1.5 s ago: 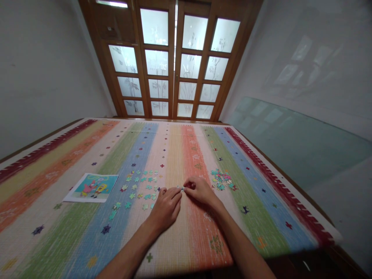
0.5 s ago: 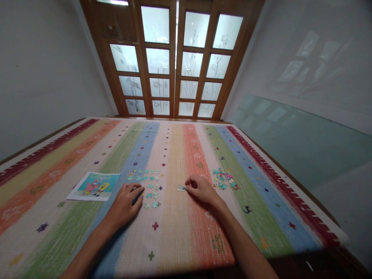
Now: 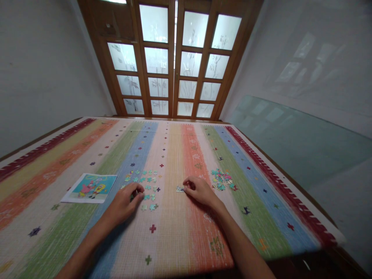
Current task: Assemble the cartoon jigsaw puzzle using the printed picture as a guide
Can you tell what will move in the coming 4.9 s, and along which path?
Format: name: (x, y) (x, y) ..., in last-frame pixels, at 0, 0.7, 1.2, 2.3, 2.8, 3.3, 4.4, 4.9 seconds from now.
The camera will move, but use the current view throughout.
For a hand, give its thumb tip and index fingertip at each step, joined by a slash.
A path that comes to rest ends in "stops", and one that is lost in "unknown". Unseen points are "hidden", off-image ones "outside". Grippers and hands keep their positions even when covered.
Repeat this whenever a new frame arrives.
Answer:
yellow-green puzzle piece: (141, 193) (166, 189) (176, 190) (176, 192) stops
left hand: (144, 194)/(144, 195) (165, 191)/(167, 187) (173, 190)/(176, 190) (175, 194)/(177, 194) (176, 193)/(177, 194) (136, 171)/(138, 171) (117, 207)/(117, 205) (118, 204)/(119, 203)

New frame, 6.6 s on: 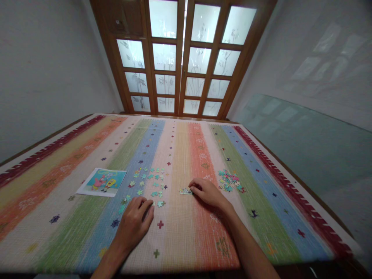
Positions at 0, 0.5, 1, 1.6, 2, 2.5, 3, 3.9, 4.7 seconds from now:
yellowish edge puzzle piece: (137, 174) (137, 174) (137, 174) (140, 171) (142, 169) (175, 186) (179, 189) (180, 192) (179, 194)
left hand: (151, 207)/(154, 205) (150, 206)/(153, 205) (151, 209)/(155, 209) (139, 169)/(140, 168) (142, 168)/(140, 169) (173, 187)/(176, 186) (178, 189)/(180, 191) (179, 191)/(180, 194) (177, 197)/(182, 193)
right hand: (192, 188)/(189, 190) (193, 188)/(190, 189) (193, 188)/(189, 190) (193, 188)/(189, 190) (193, 188)/(189, 190) (192, 188)/(189, 189) (192, 188)/(189, 189) (192, 191)/(191, 193) (196, 198)/(190, 193)

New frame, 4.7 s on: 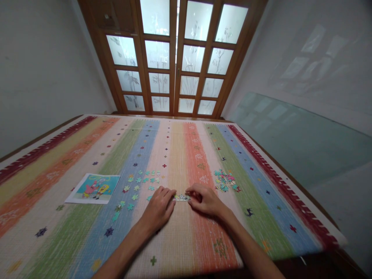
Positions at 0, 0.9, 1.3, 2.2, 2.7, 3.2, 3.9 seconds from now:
left hand: (173, 200)/(178, 196) (168, 199)/(173, 192) (136, 200)/(138, 192) (134, 197)/(136, 192) (147, 209)/(146, 201) (148, 206)/(147, 200) (153, 205)/(151, 202)

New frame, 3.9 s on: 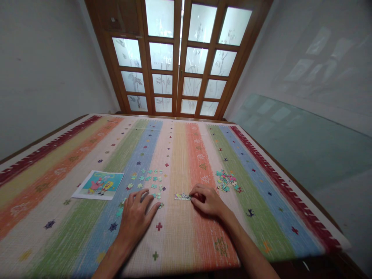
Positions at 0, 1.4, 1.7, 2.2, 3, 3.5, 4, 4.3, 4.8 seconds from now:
pale blue puzzle piece: (140, 185) (140, 185) (140, 185) (140, 185) (140, 185) (140, 186) (141, 186) (145, 184) (184, 199)
left hand: (156, 202)/(154, 200) (115, 209)/(117, 207) (118, 213)/(118, 207) (122, 211)/(123, 205) (129, 194)/(130, 189) (140, 188)/(139, 186) (140, 188)/(139, 188) (145, 186)/(145, 185) (184, 204)/(184, 201)

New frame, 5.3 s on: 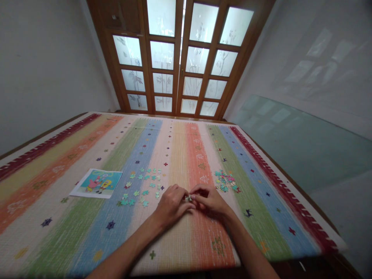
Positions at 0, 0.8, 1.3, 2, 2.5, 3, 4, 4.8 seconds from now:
left hand: (192, 202)/(187, 201) (189, 219)/(193, 208) (188, 219)/(193, 208) (187, 220)/(195, 213) (187, 220)/(194, 214) (187, 220)/(195, 214) (180, 225)/(189, 226) (151, 186)/(152, 185)

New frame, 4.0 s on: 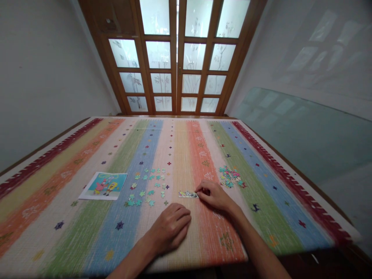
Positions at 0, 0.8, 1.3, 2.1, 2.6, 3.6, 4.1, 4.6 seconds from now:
multicolored edge puzzle piece: (133, 186) (133, 186) (133, 186) (133, 186) (134, 185) (138, 184) (178, 194) (178, 195)
left hand: (187, 223)/(196, 223) (156, 186)/(157, 185) (156, 184)/(157, 184) (133, 175)/(135, 175) (130, 194)/(133, 190) (137, 184)/(135, 187) (175, 195)/(178, 196) (176, 195)/(180, 196)

